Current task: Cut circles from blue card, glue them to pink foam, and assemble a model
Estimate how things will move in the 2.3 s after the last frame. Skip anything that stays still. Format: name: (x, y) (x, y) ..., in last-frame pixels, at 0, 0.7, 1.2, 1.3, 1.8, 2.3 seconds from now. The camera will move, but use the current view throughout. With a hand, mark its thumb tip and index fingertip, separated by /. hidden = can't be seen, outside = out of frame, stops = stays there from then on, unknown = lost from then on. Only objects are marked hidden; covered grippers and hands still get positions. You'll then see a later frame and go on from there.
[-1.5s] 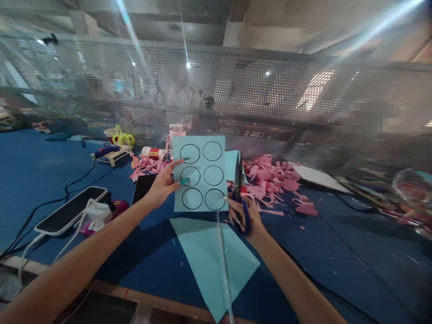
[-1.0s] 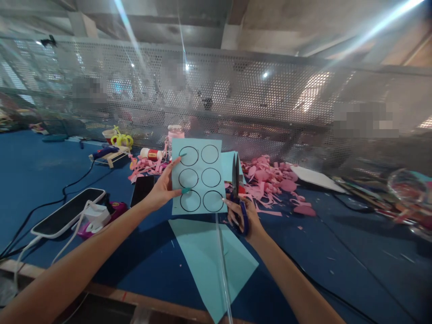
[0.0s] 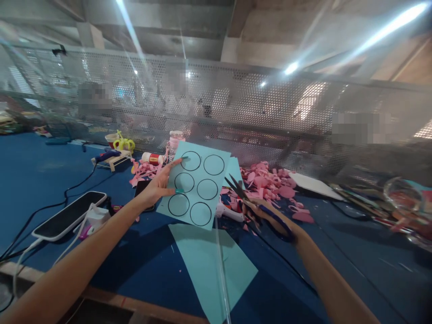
blue-handled scissors: (251, 203) (244, 216) stops
blue card sheet with drawn circles: (195, 184) (195, 195) stops
left hand: (180, 191)/(181, 159) (179, 197)/(187, 166) (179, 198)/(188, 167) stops
right hand: (248, 206)/(245, 214) (238, 223)/(239, 225) (236, 220)/(237, 225) (234, 221)/(236, 226) (234, 219)/(239, 226) (236, 221)/(244, 228)

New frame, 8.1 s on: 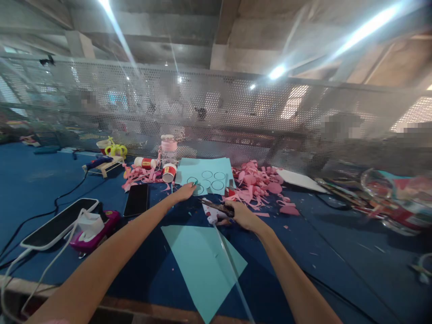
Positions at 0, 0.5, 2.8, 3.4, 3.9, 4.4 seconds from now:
blue-handled scissors: (225, 210) (225, 204) (201, 209) stops
small blue card piece with one circle: (194, 185) (188, 173) (182, 190) stops
left hand: (198, 185)/(198, 185) (184, 167)/(185, 167) (180, 189)/(178, 182) (181, 187)/(181, 184) stops
right hand: (219, 222)/(226, 214) (225, 213)/(227, 206) (196, 209)/(189, 215) (195, 208)/(188, 210) (196, 209)/(189, 210) (195, 209)/(191, 218)

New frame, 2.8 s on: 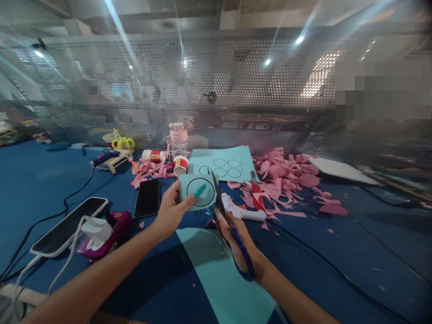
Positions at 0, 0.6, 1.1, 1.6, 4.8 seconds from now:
left hand: (197, 192)/(194, 182) (199, 190)/(197, 185) (200, 192)/(197, 186) (201, 193)/(198, 187) (193, 198)/(197, 190)

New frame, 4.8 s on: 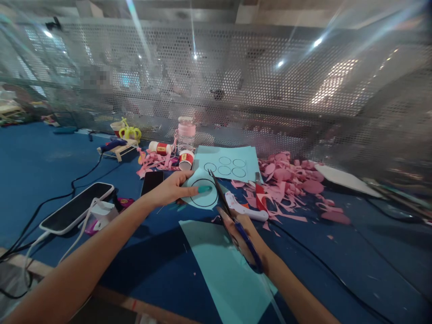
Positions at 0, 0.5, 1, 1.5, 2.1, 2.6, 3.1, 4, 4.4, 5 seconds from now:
small blue card piece with one circle: (203, 193) (208, 187) (209, 186) (210, 187) (211, 188) (211, 189) (210, 188) (208, 187) stops
left hand: (203, 191)/(206, 184) (195, 173)/(201, 178) (213, 188)/(208, 196) (214, 190)/(202, 203) (215, 192)/(203, 204) (215, 192)/(203, 204) (212, 189)/(200, 201) (210, 190)/(197, 197) (208, 192)/(196, 199) (207, 191)/(195, 198)
right hand: (220, 216)/(212, 214) (225, 211)/(215, 218) (225, 212)/(220, 223) stops

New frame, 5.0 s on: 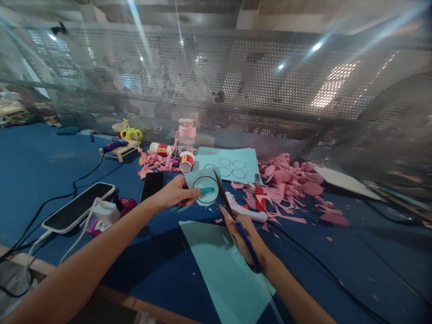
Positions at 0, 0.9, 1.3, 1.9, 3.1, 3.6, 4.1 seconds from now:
left hand: (206, 191)/(194, 198) (210, 188)/(208, 185) (212, 185)/(205, 186) (213, 188)/(207, 190) (212, 189)/(206, 192) stops
right hand: (222, 213)/(213, 215) (226, 211)/(214, 219) (226, 212)/(217, 221) (227, 210)/(223, 223) unknown

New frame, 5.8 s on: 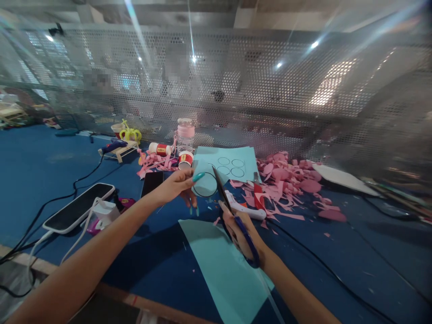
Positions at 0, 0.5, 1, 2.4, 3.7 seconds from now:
left hand: (201, 181)/(202, 182) (210, 186)/(205, 193) (213, 190)/(203, 198) (211, 189)/(201, 197) (209, 193)/(200, 198)
right hand: (223, 212)/(213, 210) (223, 210)/(215, 219) (224, 209)/(214, 213) stops

